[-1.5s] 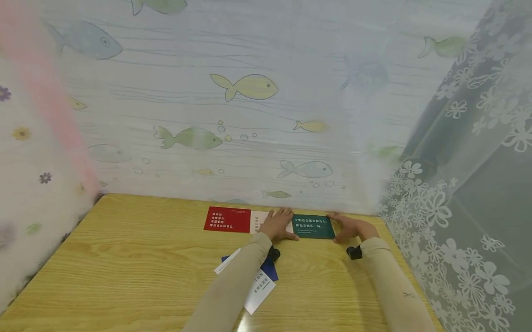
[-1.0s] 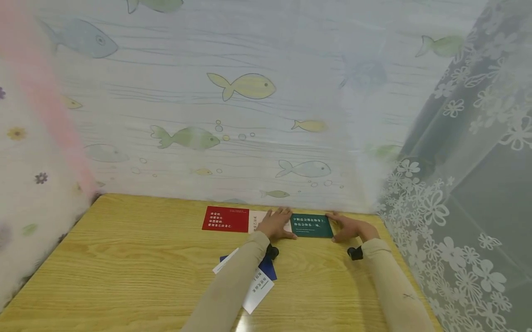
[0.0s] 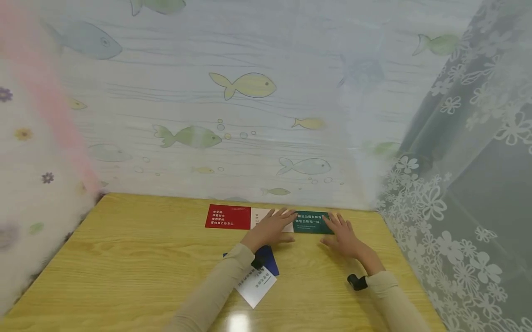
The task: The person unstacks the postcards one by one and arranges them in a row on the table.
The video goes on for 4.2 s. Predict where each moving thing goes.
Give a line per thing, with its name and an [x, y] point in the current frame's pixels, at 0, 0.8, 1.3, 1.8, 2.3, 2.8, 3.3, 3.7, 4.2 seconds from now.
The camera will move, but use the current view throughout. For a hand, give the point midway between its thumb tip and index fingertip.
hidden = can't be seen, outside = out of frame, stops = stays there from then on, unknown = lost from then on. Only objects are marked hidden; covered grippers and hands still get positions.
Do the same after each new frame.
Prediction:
white postcard: [251, 280] [251, 277] [246, 278] [242, 286] [242, 290] [243, 291] [241, 291] stops
left hand: [293, 227] [247, 257] [233, 270] [227, 282] [227, 290] [227, 293] [222, 289] [219, 294] [218, 290]
right hand: [319, 228] [270, 275] [264, 283] [260, 293] stops

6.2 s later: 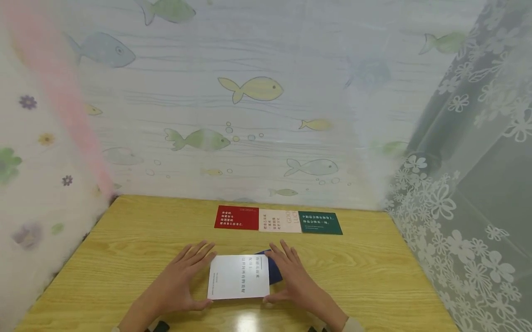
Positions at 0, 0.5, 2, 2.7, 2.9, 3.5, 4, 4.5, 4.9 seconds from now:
white postcard: [239, 277] [235, 273] [223, 264] [214, 258] [210, 255] [205, 248] [203, 240] [197, 231] [192, 223]
left hand: [213, 276] [209, 272] [197, 266] [190, 259] [187, 255] [181, 248] [179, 240] [175, 231] [172, 223]
right hand: [262, 275] [258, 274] [245, 265] [236, 258] [233, 254] [227, 247] unknown

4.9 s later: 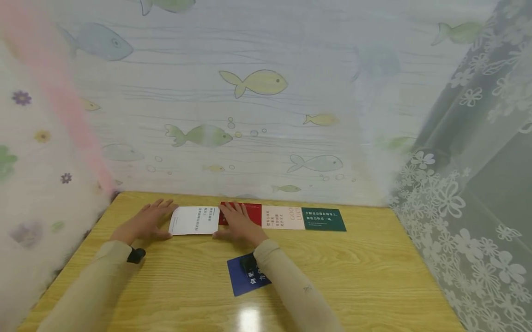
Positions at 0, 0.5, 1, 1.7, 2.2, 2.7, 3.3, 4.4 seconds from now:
blue postcard: [249, 273] [249, 273] [249, 273] [249, 273] [249, 273] [249, 273] [257, 274] [257, 281]
left hand: [174, 220] [173, 214] [174, 213] [173, 212] [192, 223] [228, 265] [232, 275] [239, 281]
right hand: [214, 220] [211, 215] [211, 213] [212, 213] [219, 219] [243, 252] [270, 266] [273, 280]

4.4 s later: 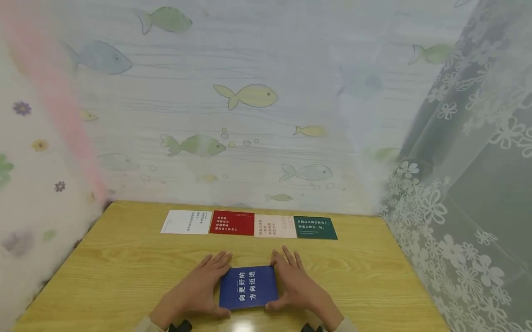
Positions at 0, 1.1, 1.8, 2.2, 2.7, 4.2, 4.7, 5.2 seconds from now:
blue postcard: [249, 287] [253, 285] [261, 282] [267, 281] [268, 279] [298, 275] [315, 267] [332, 254]
left hand: [231, 288] [229, 284] [237, 282] [242, 280] [244, 279] [276, 274] [294, 266] [312, 253]
right hand: [265, 287] [272, 284] [282, 281] [287, 279] [289, 278] [316, 274] [332, 268] [348, 256]

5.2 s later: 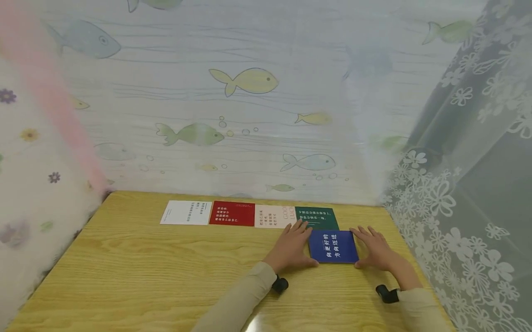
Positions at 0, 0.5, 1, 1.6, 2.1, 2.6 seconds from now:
blue postcard: [333, 246] [343, 236] [351, 235] [356, 226] [358, 223] [358, 221]
left hand: [313, 245] [323, 233] unknown
right hand: [350, 248] [358, 239] [366, 237] [372, 228] [373, 225] [372, 223]

